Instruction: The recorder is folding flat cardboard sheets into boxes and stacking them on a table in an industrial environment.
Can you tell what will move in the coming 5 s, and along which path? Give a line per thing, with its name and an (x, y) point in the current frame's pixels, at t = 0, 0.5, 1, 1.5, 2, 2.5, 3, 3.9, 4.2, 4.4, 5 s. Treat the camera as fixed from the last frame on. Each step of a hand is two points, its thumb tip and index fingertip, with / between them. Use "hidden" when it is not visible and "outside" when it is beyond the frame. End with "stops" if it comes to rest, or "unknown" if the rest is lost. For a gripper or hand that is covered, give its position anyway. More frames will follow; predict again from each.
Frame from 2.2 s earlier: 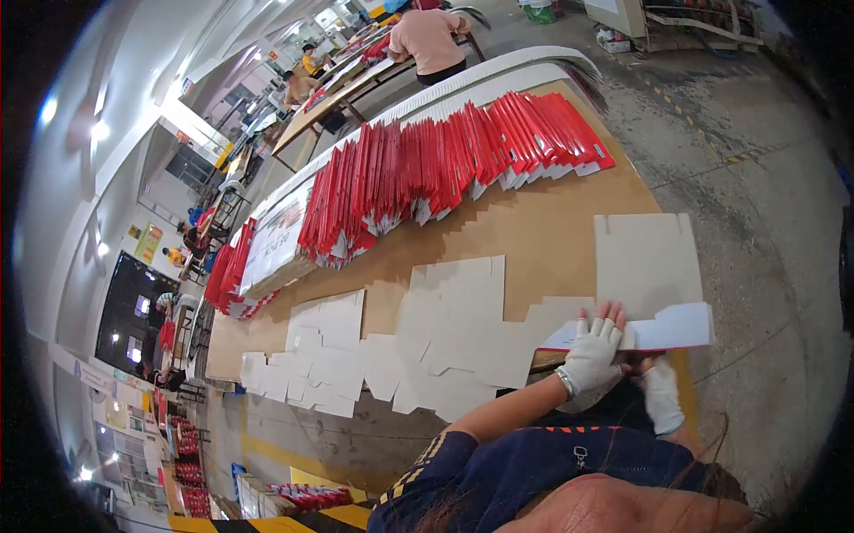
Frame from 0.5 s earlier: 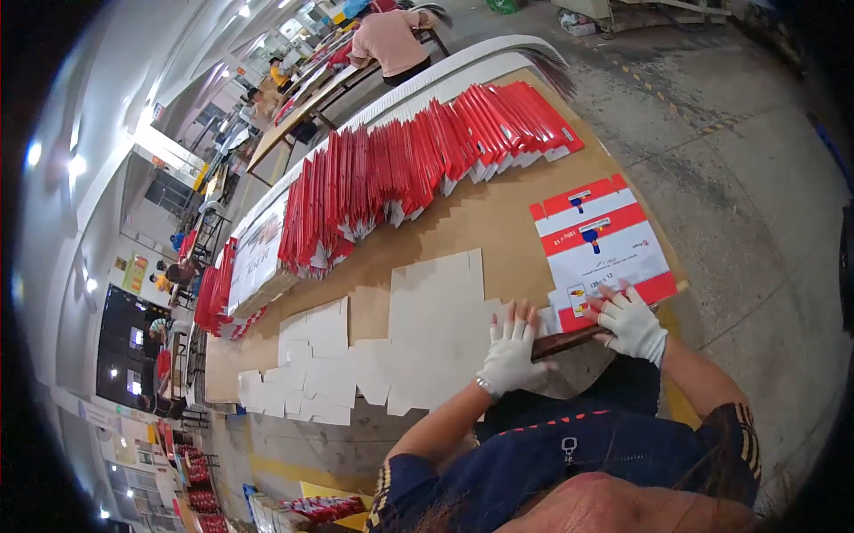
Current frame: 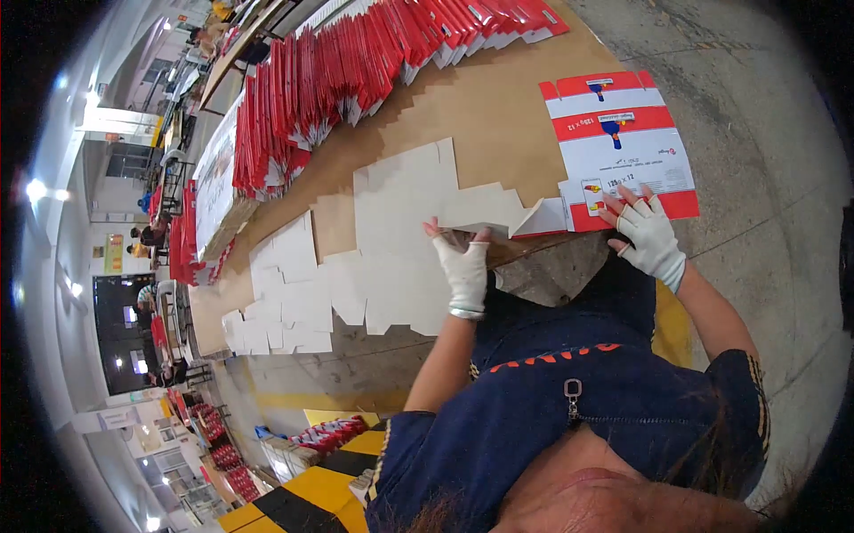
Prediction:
red and white cardboard box blank: (617, 157) (622, 157) (621, 158) (623, 160) (634, 168) (627, 74) (528, 9) hidden hidden hidden hidden
red and white cardboard box blank: (403, 233) (403, 233) (403, 233) (403, 233) (403, 233) (403, 233) (408, 243) (520, 177) (541, 177) (528, 165) (556, 152)
left hand: (488, 227)/(422, 218) (526, 210)/(513, 173) unknown
right hand: (618, 245)/(605, 212) (626, 226)/(600, 206) (620, 231)/(596, 212) (618, 239)/(597, 221) (631, 277)/(631, 249) (710, 100)/(703, 86) (551, 8)/(550, 6) (661, 209)/(652, 206) (667, 227)/(661, 218) (651, 208)/(655, 194) (638, 163)/(659, 116)

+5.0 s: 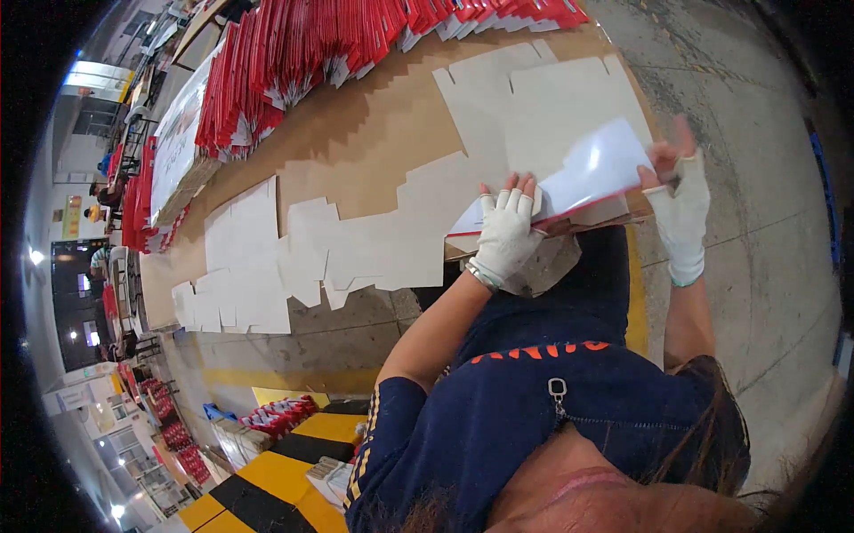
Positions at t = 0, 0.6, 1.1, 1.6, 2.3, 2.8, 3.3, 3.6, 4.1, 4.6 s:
red and white cardboard box blank: (574, 144) (606, 118) (485, 107) (512, 90) (515, 115) (511, 117) (517, 113) stops
left hand: (538, 227)/(534, 181) (581, 177)/(578, 139) (554, 199)/(532, 151) (426, 224)/(430, 212) (455, 217)/(422, 169) (398, 237)/(390, 195) (397, 178)/(373, 167) (442, 193)/(433, 151) (465, 196)/(451, 158) (470, 187)/(454, 151)
right hand: (653, 170)/(680, 131) (584, 163)/(571, 153) (568, 155)/(549, 123) (608, 142)/(585, 113) (527, 201)/(503, 171) (519, 201)/(498, 172) (523, 198)/(501, 170) (521, 177)/(491, 159) (514, 188)/(489, 171) (514, 189)/(491, 173)

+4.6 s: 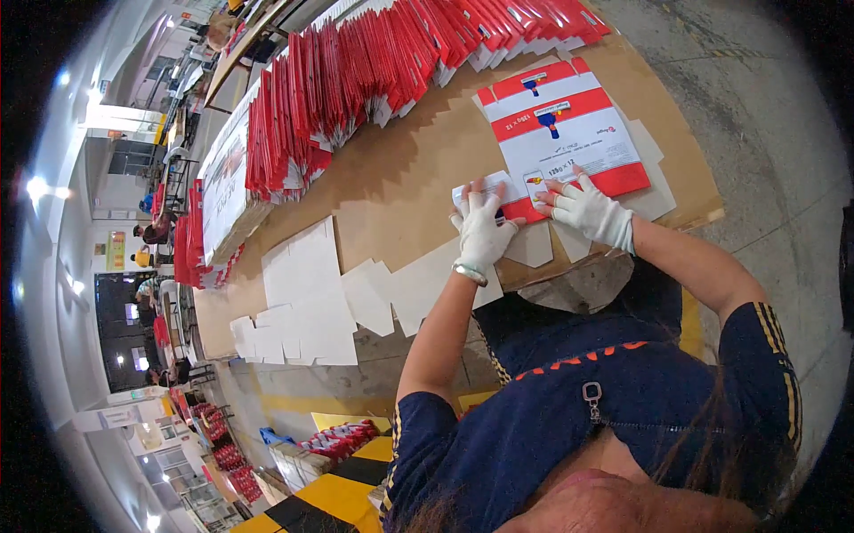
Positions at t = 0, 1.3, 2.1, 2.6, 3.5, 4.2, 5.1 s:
red and white cardboard box blank: (560, 141) (667, 82) outside outside hidden hidden hidden
red and white cardboard box blank: (647, 189) (647, 189) (647, 189) (546, 170) (589, 197) (597, 194) (671, 201)
left hand: (520, 220)/(501, 186) (590, 59)/(599, 36) (573, 62)/(585, 36) (467, 218)/(438, 201) (504, 289)/(515, 240) (525, 271)/(520, 250) (631, 279)/(633, 229)
right hand: (561, 217)/(538, 205) (746, 134)/(737, 113) (580, 24)/(582, 10) (617, 209)/(611, 156) (669, 228)/(659, 214) (675, 249)/(673, 221) (629, 257)/(629, 242)

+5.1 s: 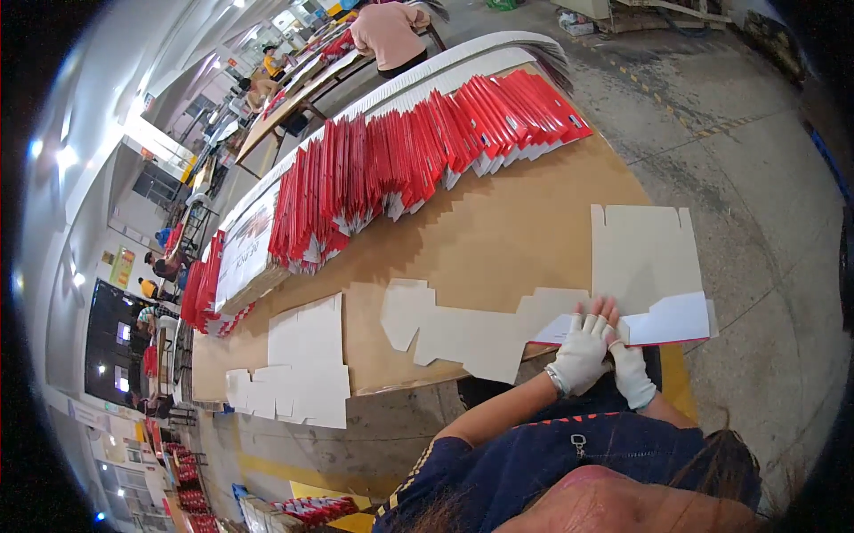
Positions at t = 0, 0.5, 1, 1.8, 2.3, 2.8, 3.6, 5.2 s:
red and white cardboard box blank: (643, 280) (543, 270) (548, 267) (554, 276) (556, 274) (558, 272) (559, 274) (600, 162)
left hand: (609, 357)/(610, 311) (571, 386)/(561, 341) (478, 367)/(484, 360) (442, 378)/(418, 342) (477, 339)/(456, 312) (511, 351)/(505, 316) (507, 354)/(502, 310) (610, 208)/(611, 172)
right hand: (608, 338)/(609, 324) (610, 299)/(595, 281) (632, 289)/(610, 271) (579, 349)/(561, 319) (581, 335)/(557, 319) (569, 339)/(545, 328) (565, 345)/(543, 332) (650, 205)/(644, 207)

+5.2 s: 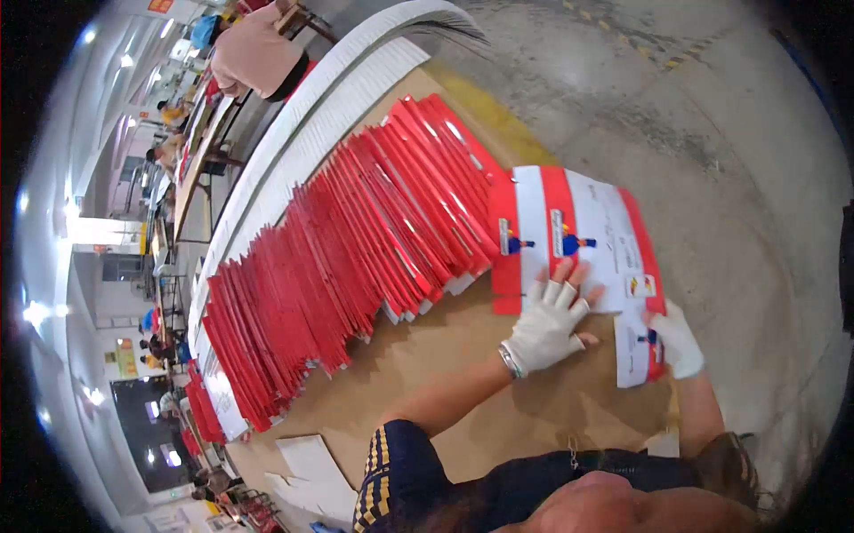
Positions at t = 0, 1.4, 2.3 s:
red and white cardboard box blank: (584, 247) (476, 166) hidden
row of folded red boxes: (344, 253) (304, 302) (280, 327)
left hand: (596, 336)/(602, 277) (475, 205)/(442, 174) (358, 347)/(329, 323)
right hand: (654, 314)/(647, 292) (490, 126)/(476, 124) (354, 259)/(373, 210)

